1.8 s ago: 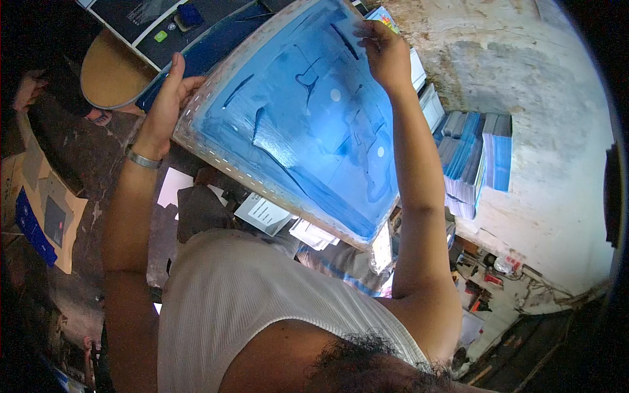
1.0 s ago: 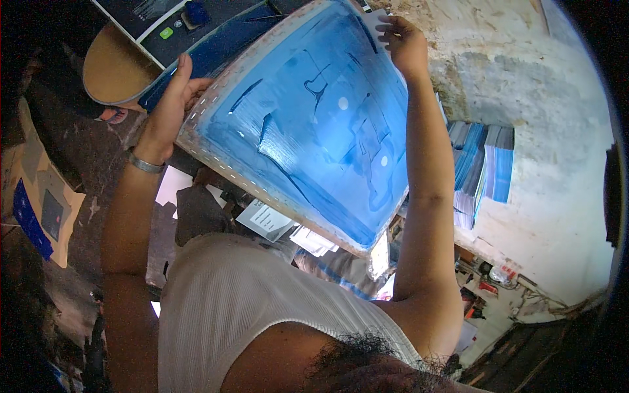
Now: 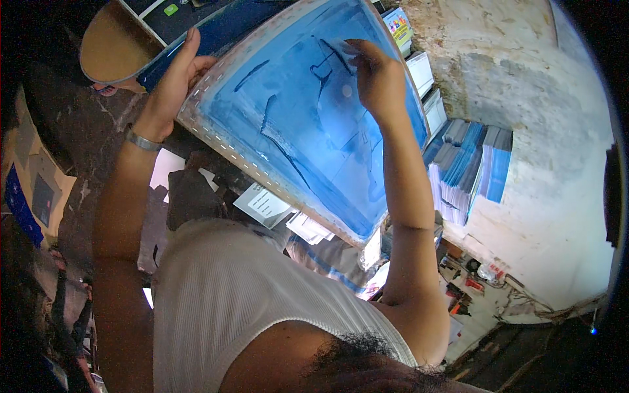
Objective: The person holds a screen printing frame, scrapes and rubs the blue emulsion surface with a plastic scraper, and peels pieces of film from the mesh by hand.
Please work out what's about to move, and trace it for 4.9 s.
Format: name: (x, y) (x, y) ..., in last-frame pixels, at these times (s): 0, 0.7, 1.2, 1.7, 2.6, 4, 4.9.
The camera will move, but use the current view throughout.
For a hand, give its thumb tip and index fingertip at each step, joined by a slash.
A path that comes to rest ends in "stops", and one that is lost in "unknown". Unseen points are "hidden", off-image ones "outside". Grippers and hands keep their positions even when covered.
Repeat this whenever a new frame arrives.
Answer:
blue-coated screen printing frame: (319, 113) (337, 108) (321, 81) (307, 75) (293, 59) (281, 87) (286, 81)
translucent plastic scraper card: (342, 52) (330, 78) (263, 112) (287, 108) (400, 112) (353, 23) (329, 35)
left hand: (193, 36)/(229, 66) (238, 14)/(259, 50) (172, 56)/(213, 72) (160, 89)/(203, 93) (123, 72)/(175, 70) (114, 88)/(161, 88) (119, 78)/(169, 81)
right hand: (362, 61)/(350, 44) (352, 93)/(335, 73) (297, 115)/(272, 107) (296, 111)/(283, 97) (404, 111)/(394, 86) (370, 28)/(352, 15) (355, 34)/(337, 29)

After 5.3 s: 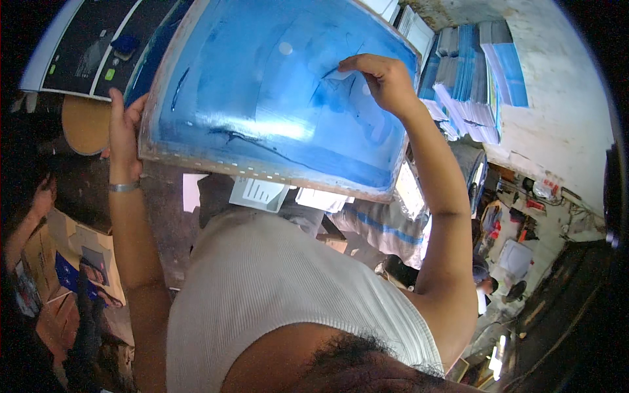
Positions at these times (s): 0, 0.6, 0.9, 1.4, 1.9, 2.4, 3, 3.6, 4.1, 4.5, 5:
blue-coated screen printing frame: (280, 86) (271, 86) (268, 86) (267, 71) (268, 73) (269, 73) (269, 73) (269, 73) (279, 70) (278, 72) (278, 75)
translucent plastic scraper card: (339, 71) (348, 23) (325, 44) (328, 47) (329, 55) (324, 59) (322, 75) (303, 115) (335, 123) (400, 138) (364, 129)
left hand: (115, 91)/(163, 91) (108, 98)/(156, 96) (108, 93)/(154, 93) (115, 78)/(158, 81) (119, 78)/(156, 80) (119, 79)/(155, 82) (119, 78)/(158, 81) (116, 79)/(155, 83) (116, 78)/(155, 82) (115, 81)/(151, 84) (113, 82)/(150, 87)
right hand: (362, 66)/(345, 67) (363, 29)/(350, 19) (345, 48)/(329, 41) (340, 49)/(326, 40) (349, 57)/(331, 45) (345, 62)/(329, 52) (340, 77)/(322, 68) (326, 118)/(308, 113) (354, 127)/(343, 116) (401, 142)/(399, 128) (370, 135)/(370, 122)

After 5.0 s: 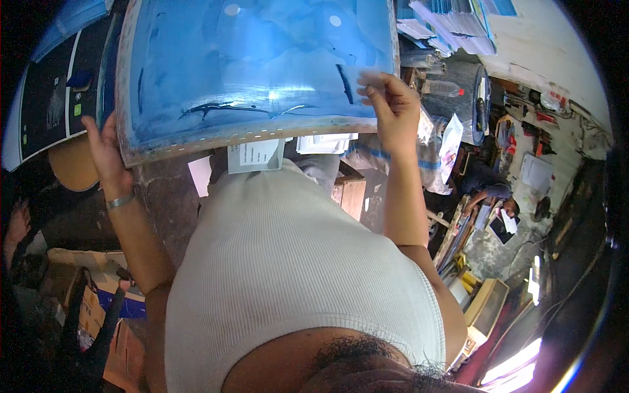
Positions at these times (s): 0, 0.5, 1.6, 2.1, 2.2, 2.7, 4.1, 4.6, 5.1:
blue-coated screen printing frame: (254, 47) (253, 47) (246, 46) (240, 47) (240, 47) (234, 49) (227, 53) (228, 56) (227, 59)
translucent plastic scraper card: (362, 84) (311, 99) (329, 64) (258, 69) (263, 62) (258, 51) (223, 37) (214, 56) (219, 48)
left hand: (85, 120)/(125, 105) (86, 120)/(125, 103) (91, 117)/(132, 100) (90, 116)/(132, 98) (90, 116)/(132, 99) (91, 116)/(134, 97) (94, 113)/(136, 94) (97, 109)/(139, 93) (99, 106)/(142, 88)
right hand: (369, 89)/(366, 75) (343, 105)/(320, 92) (342, 73)/(334, 54) (278, 78)/(259, 59) (279, 73)/(259, 53) (272, 60)/(252, 43) (238, 46)/(221, 30) (238, 61)/(219, 43) (239, 55)/(224, 41)

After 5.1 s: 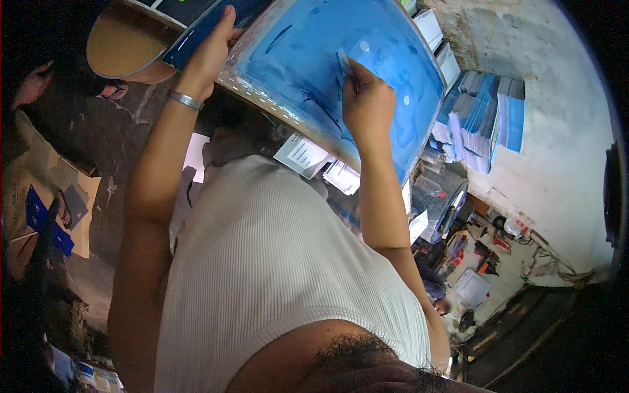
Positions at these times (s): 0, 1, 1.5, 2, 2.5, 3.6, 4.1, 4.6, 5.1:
translucent plastic scraper card: (344, 63) (360, 71) (318, 48) (281, 39) (310, 82) (401, 115) (445, 181) (410, 160) (410, 153)
left hand: (228, 11)/(252, 34) (226, 7)/(260, 36) (221, 6)/(255, 36) (222, 8)/(263, 39) (217, 7)/(259, 36) (209, 7)/(237, 32) (197, 6)/(223, 32) (199, 6)/(221, 31) (195, 5)/(208, 29)
right hand: (353, 79)/(350, 61) (361, 85)/(360, 66) (337, 55)/(320, 42) (305, 26)/(283, 29) (338, 79)/(313, 81) (402, 121)/(400, 109) (444, 184)/(449, 175) (417, 168)/(415, 161) (418, 162)/(415, 154)

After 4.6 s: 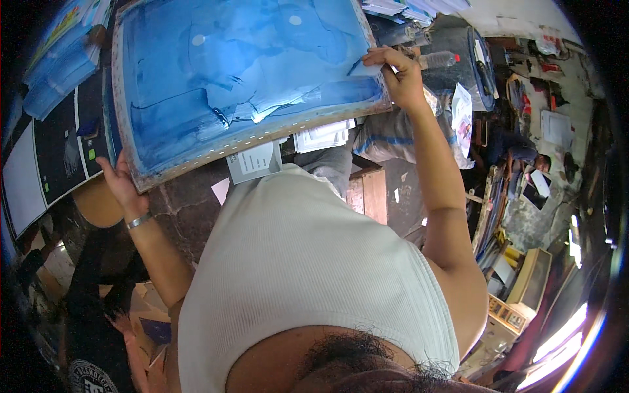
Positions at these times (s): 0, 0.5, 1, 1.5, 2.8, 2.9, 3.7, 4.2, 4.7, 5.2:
blue-coated screen printing frame: (236, 64) (234, 66) (231, 71) (231, 71) (227, 74) (227, 68) (232, 68) (236, 66) (235, 70) (234, 70)
translucent plastic scraper card: (366, 65) (359, 57) (353, 53) (354, 49) (359, 58) (371, 68) (345, 25) (363, 79) (336, 63) (331, 60)
left hand: (97, 161)/(131, 143) (94, 164)/(124, 151) (90, 169)/(119, 157) (89, 171)/(117, 161) (88, 175)/(118, 162) (88, 175)/(119, 162) (89, 168)/(116, 157) (92, 166)/(122, 151) (92, 168)/(125, 152) (95, 166)/(131, 144)
right hand: (382, 65)/(371, 61) (378, 58)/(363, 55) (369, 51)/(360, 52) (367, 45)/(359, 48) (373, 53)/(367, 55) (384, 61)/(377, 63) (366, 27)/(352, 19) (383, 87)/(365, 73) (351, 71)/(345, 53) (342, 77)/(333, 56)

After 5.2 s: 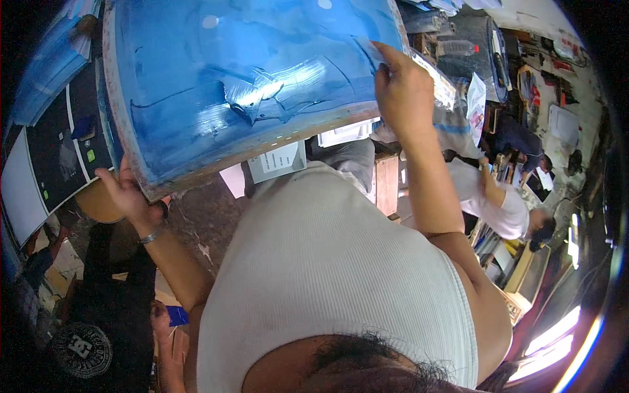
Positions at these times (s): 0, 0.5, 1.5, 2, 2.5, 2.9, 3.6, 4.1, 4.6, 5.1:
blue-coated screen printing frame: (251, 54) (247, 55) (231, 54) (231, 52) (240, 49) (247, 51) (262, 52) (265, 52) (266, 48) (384, 89)
translucent plastic scraper card: (368, 53) (342, 39) outside (269, 16) outside outside (427, 64) (424, 68) (445, 58) (440, 76)
left hand: (98, 172)/(136, 141) (101, 173)/(137, 141) (105, 172)/(140, 141) (106, 170)/(140, 139) (103, 172)/(139, 140) (103, 175)/(138, 143) (96, 172)/(128, 148) (107, 193)/(130, 164) (109, 237)/(111, 198) (309, 219)/(296, 213)
right hand: (379, 73)/(370, 49) (357, 51)/(347, 29) outside (302, 9)/(273, 7) outside outside (437, 72)/(439, 52) (429, 78)/(434, 60) (447, 70)/(452, 55) (442, 85)/(445, 68)

